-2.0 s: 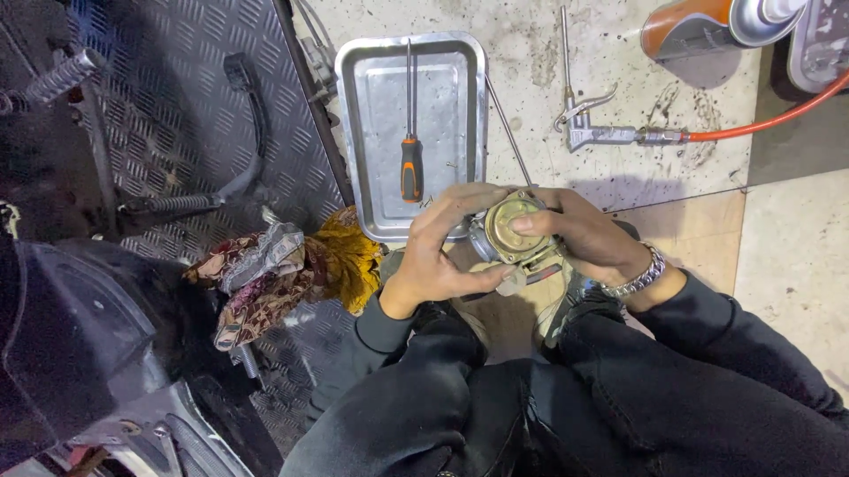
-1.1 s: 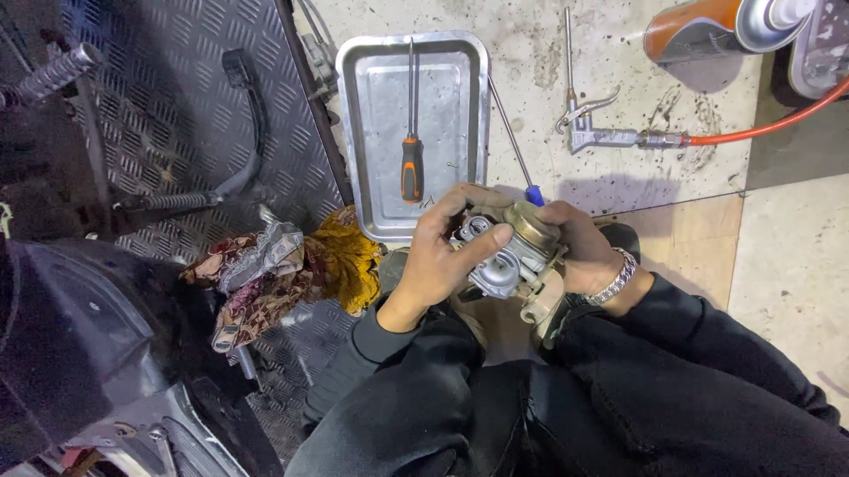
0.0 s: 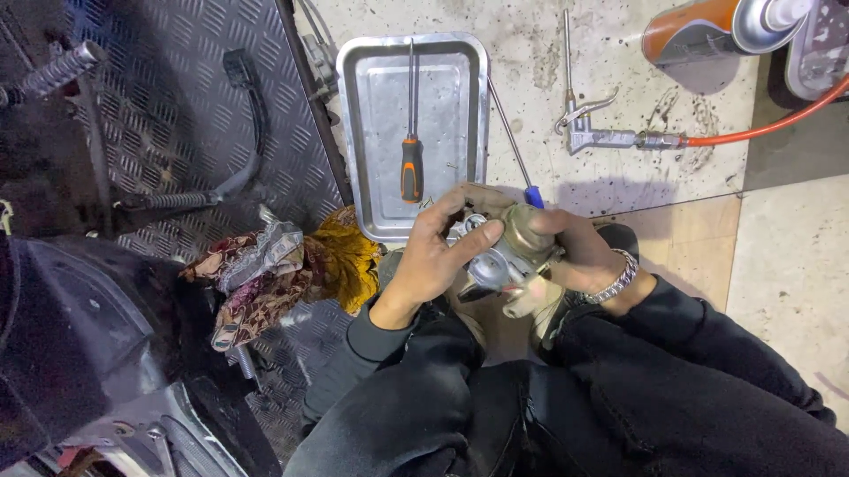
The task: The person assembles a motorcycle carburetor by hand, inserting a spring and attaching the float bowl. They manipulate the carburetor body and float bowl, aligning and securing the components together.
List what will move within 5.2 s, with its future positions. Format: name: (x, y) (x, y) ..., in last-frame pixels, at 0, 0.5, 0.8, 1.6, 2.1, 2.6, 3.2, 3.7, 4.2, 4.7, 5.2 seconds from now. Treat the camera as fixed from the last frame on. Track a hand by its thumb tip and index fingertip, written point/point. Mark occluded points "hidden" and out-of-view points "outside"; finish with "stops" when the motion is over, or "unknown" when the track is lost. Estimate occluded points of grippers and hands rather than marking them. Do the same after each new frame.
silver carburetor body: (501, 257) (527, 214) (517, 217) (507, 205) (502, 198) (499, 201) (499, 197) (497, 198) (502, 194) (503, 199) (497, 200)
round brass carburetor cap: (528, 231) (511, 232) (510, 233) (396, 183) stops
long coil spring: hidden hidden hidden (507, 233) (501, 229) (431, 263) (489, 245) (493, 243) (501, 256) (479, 263) (470, 254)
left hand: (507, 222)/(507, 195) (526, 258)/(518, 196) (528, 260)/(512, 197) (408, 199)/(385, 165) (497, 249)/(503, 217) (446, 266)/(450, 255) (486, 233)/(487, 216) (502, 243)/(486, 217) (497, 240)/(494, 213) (507, 257)/(486, 228) (493, 239)/(480, 222)
right hand: (536, 221)/(491, 210) (510, 236)/(506, 172) (547, 185)/(501, 157) (537, 178)/(511, 142) (533, 184)/(514, 152) (525, 182)/(509, 151) (511, 185)/(513, 153) (502, 199)/(505, 153) (504, 201)/(510, 156) (522, 184)/(514, 146) (515, 190)/(506, 157)

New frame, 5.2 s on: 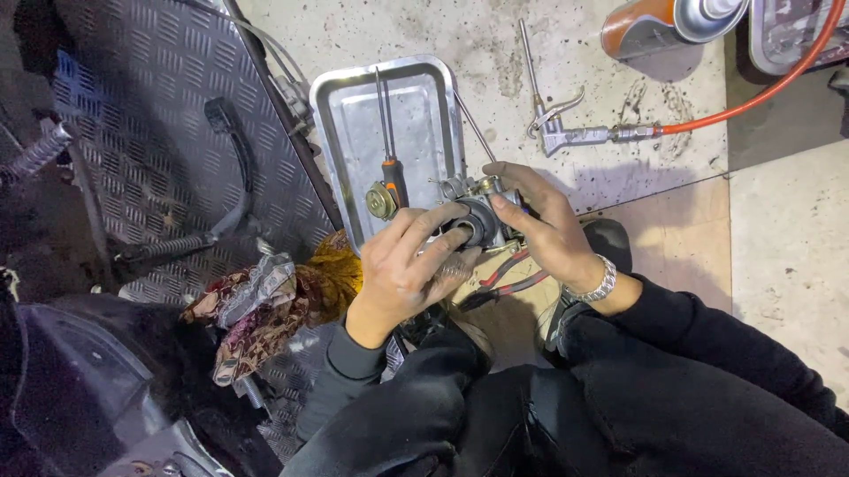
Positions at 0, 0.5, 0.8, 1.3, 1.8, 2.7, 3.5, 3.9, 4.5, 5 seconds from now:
long coil spring: (455, 265) (458, 266) (458, 266) (457, 265) (457, 266) (412, 248) (461, 270) (456, 257) (479, 217) (463, 226)
left hand: (475, 249)/(462, 234) (478, 268)/(464, 230) (479, 271)/(466, 226) (480, 263)/(465, 225) (479, 264)/(466, 225) (425, 244)/(440, 207) (485, 271)/(488, 220) (476, 259)/(474, 222) (394, 210)/(360, 181) (400, 206)/(362, 189)
right hand: (495, 201)/(486, 170) (498, 197)/(484, 171) (501, 199)/(486, 173) (499, 198)/(485, 172) (497, 200)/(483, 173) (497, 194)/(486, 167) (492, 197)/(481, 169) (494, 193)/(481, 167) (502, 184)/(490, 157) (501, 185)/(491, 156)

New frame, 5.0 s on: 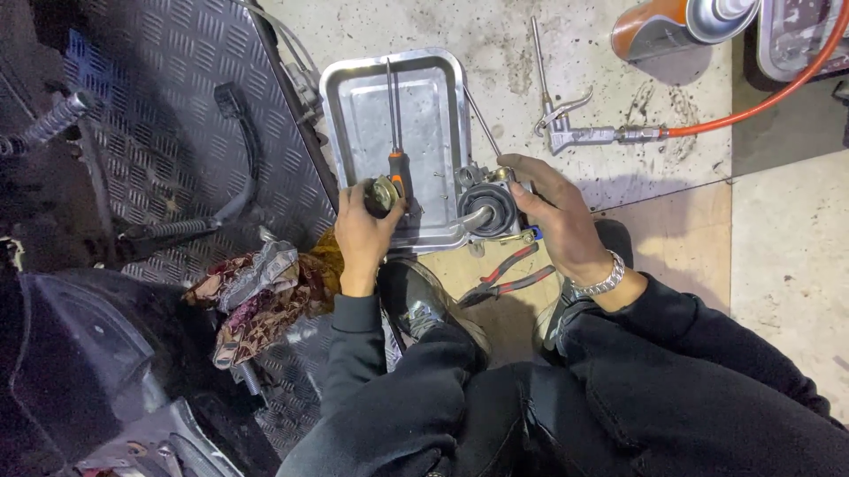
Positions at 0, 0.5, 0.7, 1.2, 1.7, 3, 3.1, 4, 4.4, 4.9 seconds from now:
silver carburetor body: (490, 203) (494, 206) (500, 214) (502, 221) (497, 219) (488, 207) (487, 201) stops
round brass carburetor cap: (381, 196) (403, 202) (415, 228) (423, 241) (427, 237) (440, 237) (443, 237) (434, 233) (428, 236) (424, 235)
long coil spring: (471, 223) (497, 235) (508, 236) (519, 273) (501, 243) (476, 232) (468, 219) (463, 232) (479, 215) (487, 214)
left hand: (406, 202)/(368, 183) (432, 224)/(399, 172) (434, 252)/(444, 197) (471, 235)/(468, 223) (469, 234)/(471, 203) (500, 250)/(460, 180) (501, 245)/(456, 178) (490, 233)/(451, 174) (479, 244)/(448, 176) (457, 241)/(444, 182)
right hand: (512, 181)/(502, 153) (520, 188)/(505, 162) (523, 201)/(503, 165) (527, 202)/(507, 170) (523, 188)/(506, 169) (519, 184)/(511, 163) (523, 184)/(517, 157) (520, 199)/(509, 146) (499, 237)/(504, 146) (503, 233)/(501, 150)

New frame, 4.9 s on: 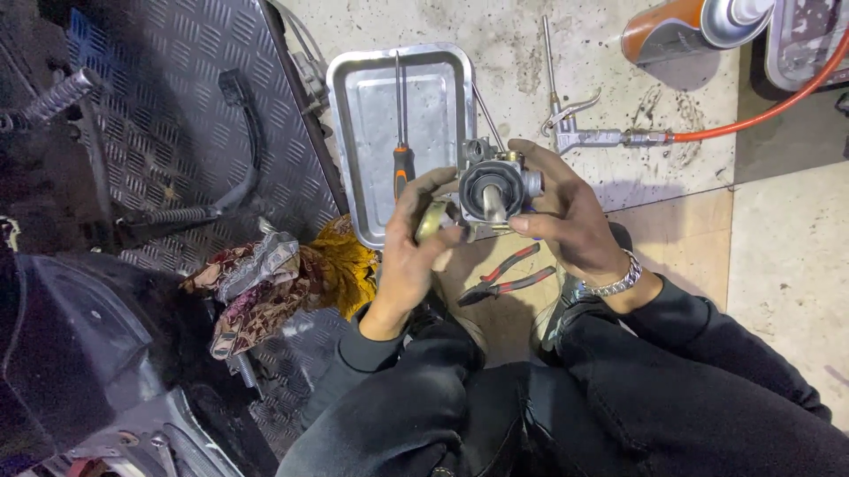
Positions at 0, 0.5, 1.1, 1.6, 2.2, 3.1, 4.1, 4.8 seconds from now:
silver carburetor body: (494, 188) (482, 200) (481, 202) (481, 204) (481, 207) (483, 207) stops
round brass carburetor cap: (432, 221) (409, 218) (411, 222) (389, 183) (393, 181) (429, 203) (459, 214) (454, 211)
long coil spring: (494, 205) (493, 200) (476, 200) (448, 192) (439, 200) (457, 209) hidden hidden
left hand: (464, 230)/(452, 172) (437, 218)/(441, 188) (464, 238)/(443, 184) (358, 182)/(391, 132) (375, 216)/(396, 140) (467, 249)/(437, 167) (491, 251)/(473, 183) (486, 244)/(457, 179)
right hand: (510, 224)/(509, 142) (515, 248)/(503, 174) (500, 249)/(495, 166) (489, 244)/(491, 172) (488, 243)/(498, 181) (483, 243)/(493, 174) (483, 252)/(487, 175) (488, 250)/(489, 171)

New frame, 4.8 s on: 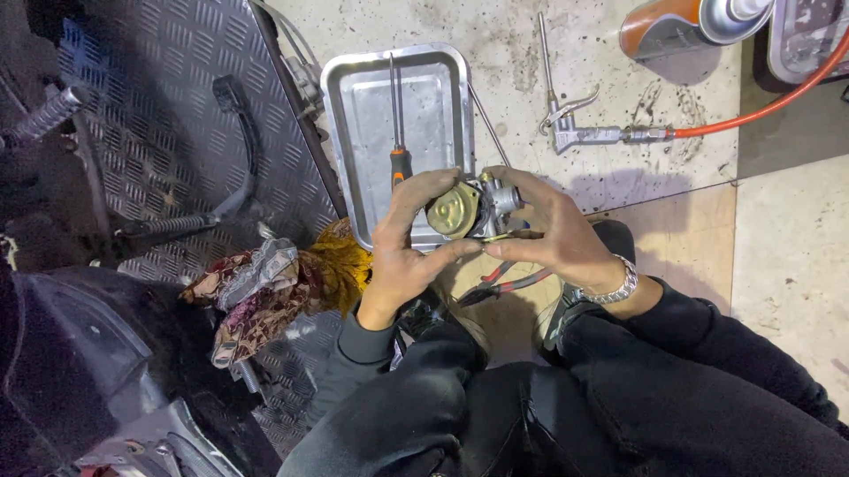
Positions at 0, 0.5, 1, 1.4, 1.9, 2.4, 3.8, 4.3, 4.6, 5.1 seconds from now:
silver carburetor body: (488, 208) (491, 201) (493, 204) (494, 206) (494, 209) (491, 213) (498, 218) (498, 218) (507, 207) (487, 227)
round brass carburetor cap: (452, 211) (443, 209) (459, 222) (467, 222) (470, 220) (479, 231) (487, 225) (486, 226) (482, 230) (479, 269)
left hand: (486, 243)/(454, 178) (471, 245)/(442, 181) (489, 258)/(461, 192) (498, 254)/(471, 192) (502, 253)/(478, 193) (509, 242)/(482, 203) (489, 260)/(476, 199) (495, 259)/(481, 201) (491, 256)/(469, 197) (480, 296)/(455, 180)
right hand: (488, 248)/(488, 168) (487, 242)/(496, 162) (485, 222)/(495, 173) (484, 226)/(491, 175) (491, 235)/(493, 176) (477, 252)/(497, 177) (490, 238)/(489, 187) (490, 242)/(486, 183) (481, 250)/(510, 145) (493, 288)/(508, 165)

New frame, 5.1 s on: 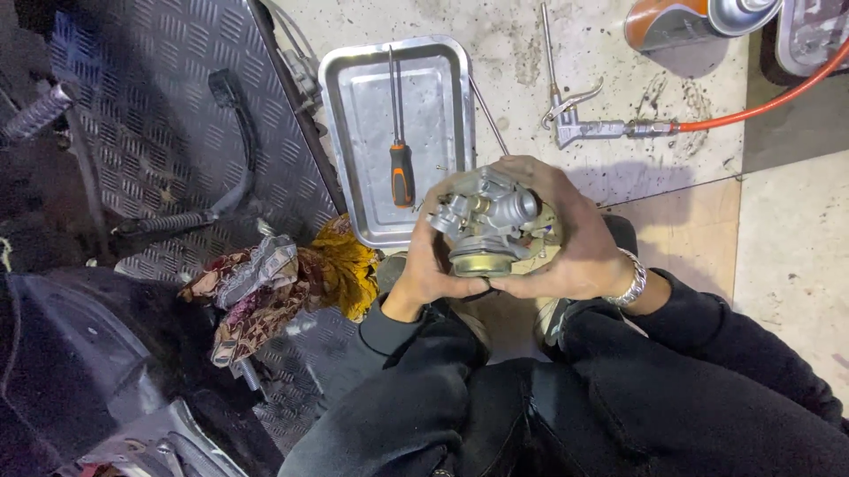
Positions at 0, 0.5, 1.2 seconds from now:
round brass carburetor cap: (480, 262) (462, 246) (488, 217)
left hand: (481, 290)/(455, 172) (462, 260)/(447, 199) (502, 225)/(457, 185)
right hand: (494, 281)/(509, 155) (472, 272)/(491, 161) (479, 254)/(489, 188)

